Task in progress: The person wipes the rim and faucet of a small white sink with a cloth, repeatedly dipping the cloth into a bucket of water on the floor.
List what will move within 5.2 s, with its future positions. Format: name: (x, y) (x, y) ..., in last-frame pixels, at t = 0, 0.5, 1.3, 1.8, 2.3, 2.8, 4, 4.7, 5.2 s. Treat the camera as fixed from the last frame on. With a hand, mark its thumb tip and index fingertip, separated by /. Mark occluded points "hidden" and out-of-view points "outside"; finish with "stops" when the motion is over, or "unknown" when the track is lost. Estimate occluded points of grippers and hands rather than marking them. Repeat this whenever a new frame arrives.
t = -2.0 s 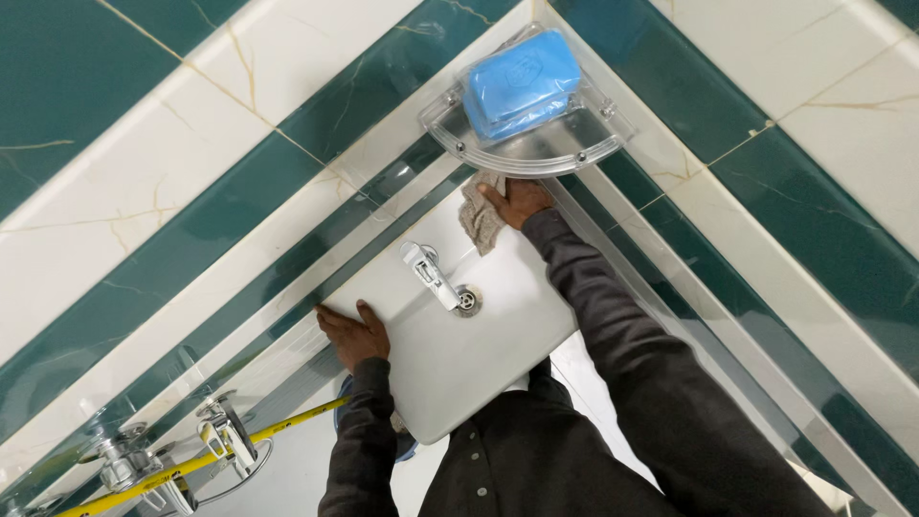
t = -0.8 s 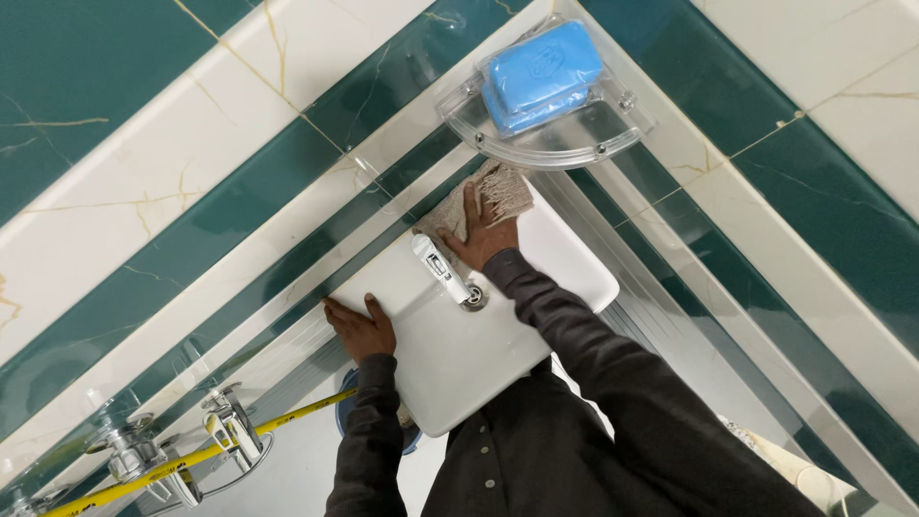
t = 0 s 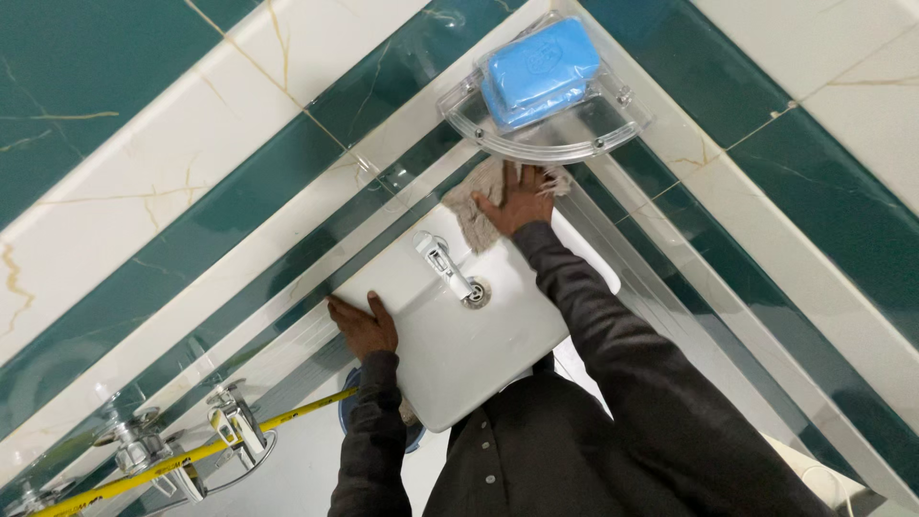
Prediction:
beige woven cloth: (491, 198) (499, 204) (592, 289) (550, 260) (576, 331) (597, 326) (585, 317) (524, 366) (603, 312)
left hand: (372, 294)/(327, 298) (367, 293)/(320, 298) (363, 293)/(313, 290) (365, 290)/(317, 283) (362, 282)/(315, 275) (358, 284)/(310, 277) (368, 294)/(313, 291) (385, 284)/(331, 280) (382, 288)/(328, 284)
right hand: (475, 197)/(513, 155) (499, 192)/(531, 162) (587, 293)/(571, 282) (550, 268)/(535, 271) (560, 341)/(571, 324) (592, 329)/(583, 316) (578, 327)/(569, 307) (510, 367)/(511, 352) (586, 322)/(573, 306)

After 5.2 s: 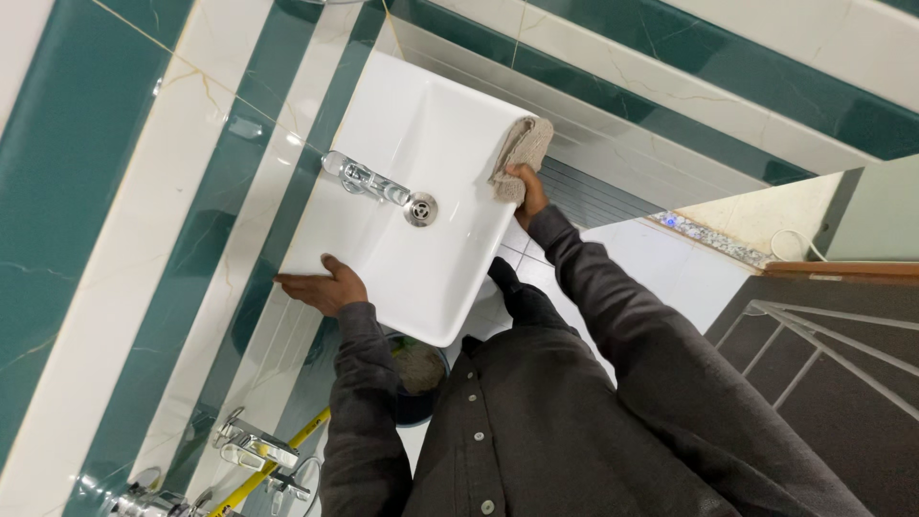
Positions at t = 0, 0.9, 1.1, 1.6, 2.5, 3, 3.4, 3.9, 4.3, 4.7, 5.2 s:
beige woven cloth: (523, 154) (449, 220) (407, 264) (463, 252) (451, 92) (472, 150) (424, 274) (416, 251) (388, 289) (391, 376) (420, 278)
left hand: (323, 255)/(270, 278) (402, 364)/(389, 354) (440, 390)/(426, 382) (441, 364)/(429, 351) (449, 362)/(444, 356) (456, 355)/(449, 348) (459, 352)/(453, 346) (463, 353)/(456, 346) (422, 350)/(422, 337) (382, 360)/(388, 340) (374, 301)/(371, 304)
right hand: (511, 171)/(497, 167) (429, 278)/(431, 240) (389, 298)/(387, 262) (481, 283)/(470, 241) (495, 109)/(448, 105) (500, 165)/(478, 164) (464, 284)/(424, 279) (437, 295)/(448, 275) (412, 300)/(429, 296) (429, 413)/(393, 405) (435, 163)/(440, 155)

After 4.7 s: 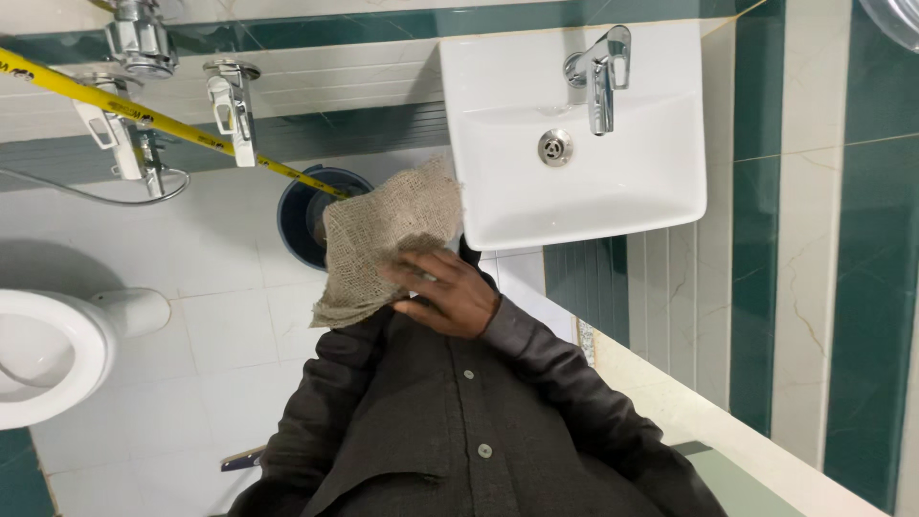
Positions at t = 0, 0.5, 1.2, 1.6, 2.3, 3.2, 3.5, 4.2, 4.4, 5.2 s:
beige woven cloth: (385, 237) (473, 203) (498, 229) (473, 132) (429, 109) (519, 86) (486, 85) (518, 94) (517, 83) (488, 80)
left hand: (380, 212)/(391, 202) (429, 169)/(408, 160) (487, 226)/(449, 192) (446, 92)/(441, 86) (443, 92)/(442, 86) (514, 81)/(557, 66) (480, 129)/(511, 74) (549, 88)/(592, 5) (533, 95)/(572, 13) (489, 127)/(513, 45)
right hand: (402, 307)/(385, 267) (596, 170)/(601, 169) (600, 177)/(600, 180) (605, 183)/(603, 186) (605, 180)/(601, 183) (592, 182)/(595, 184) (585, 182)/(588, 183) (585, 185)/(589, 185) (580, 187)/(584, 186) (577, 184)/(581, 185)

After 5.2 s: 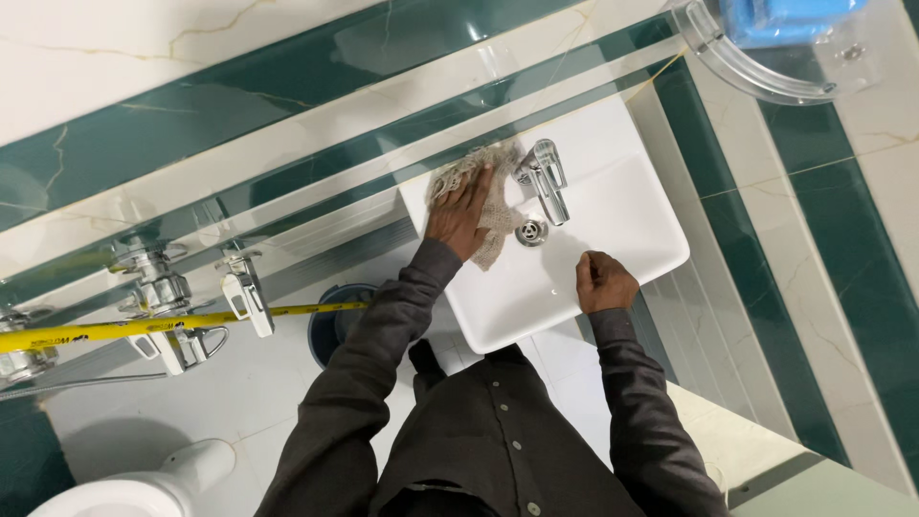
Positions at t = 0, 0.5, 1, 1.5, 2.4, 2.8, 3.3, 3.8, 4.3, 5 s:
beige woven cloth: (474, 197) (469, 197) (452, 204) (472, 182) (484, 189) (474, 195) (485, 202) (465, 212) (486, 203) (469, 190)
left hand: (487, 231)/(485, 166) (451, 172)/(446, 160) (451, 255)/(477, 208) (491, 224)/(496, 180) (500, 230)/(526, 207) (515, 221)/(513, 201) (508, 222)/(518, 198) (485, 231)/(488, 208) (513, 219)/(515, 212) (502, 216)/(499, 178)
right hand: (582, 256)/(587, 255) (580, 264)/(583, 263) stops

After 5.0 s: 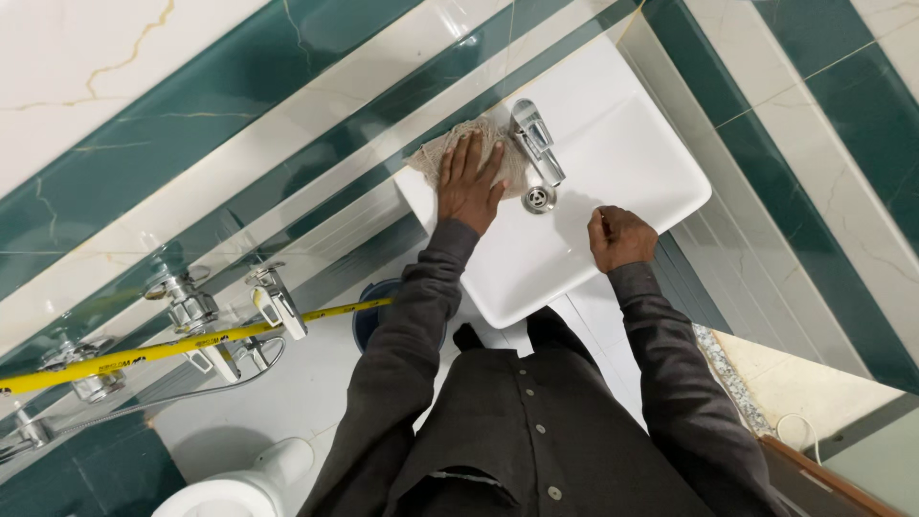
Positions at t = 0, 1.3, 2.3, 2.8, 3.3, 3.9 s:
beige woven cloth: (467, 159) (483, 183) (469, 272) (393, 194) (469, 279) (469, 167)
left hand: (506, 178)/(494, 140) (492, 214)/(514, 193) (486, 296)/(466, 259) (397, 201)/(428, 187) (480, 289)/(465, 277) (492, 187)/(504, 146)

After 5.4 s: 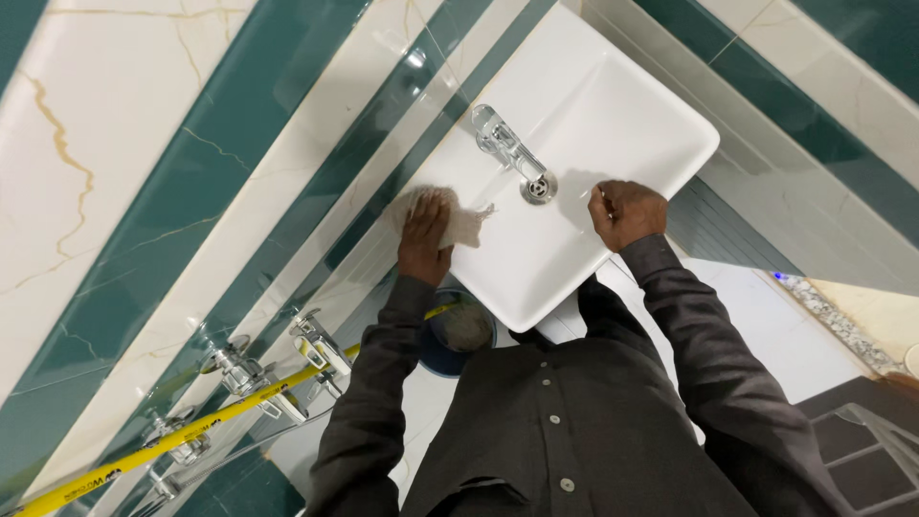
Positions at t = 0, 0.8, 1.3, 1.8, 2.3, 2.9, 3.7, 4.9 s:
beige woven cloth: (441, 217) (465, 169) (440, 231) (396, 227) (432, 253) (492, 289) (470, 307) (695, 225)
left hand: (447, 243)/(445, 204) (493, 192)/(478, 138) (449, 251)/(432, 211) (413, 222)/(425, 216) (437, 249)/(456, 235) (520, 299)/(470, 284) (480, 305)/(481, 289) (666, 254)/(714, 209)
right hand: (596, 195)/(601, 193) (595, 192)/(601, 191) (591, 192)/(598, 192) (593, 194)/(599, 194) (588, 180)/(594, 178) (583, 178)/(590, 175) (566, 190)/(572, 191) (715, 418)/(709, 411)

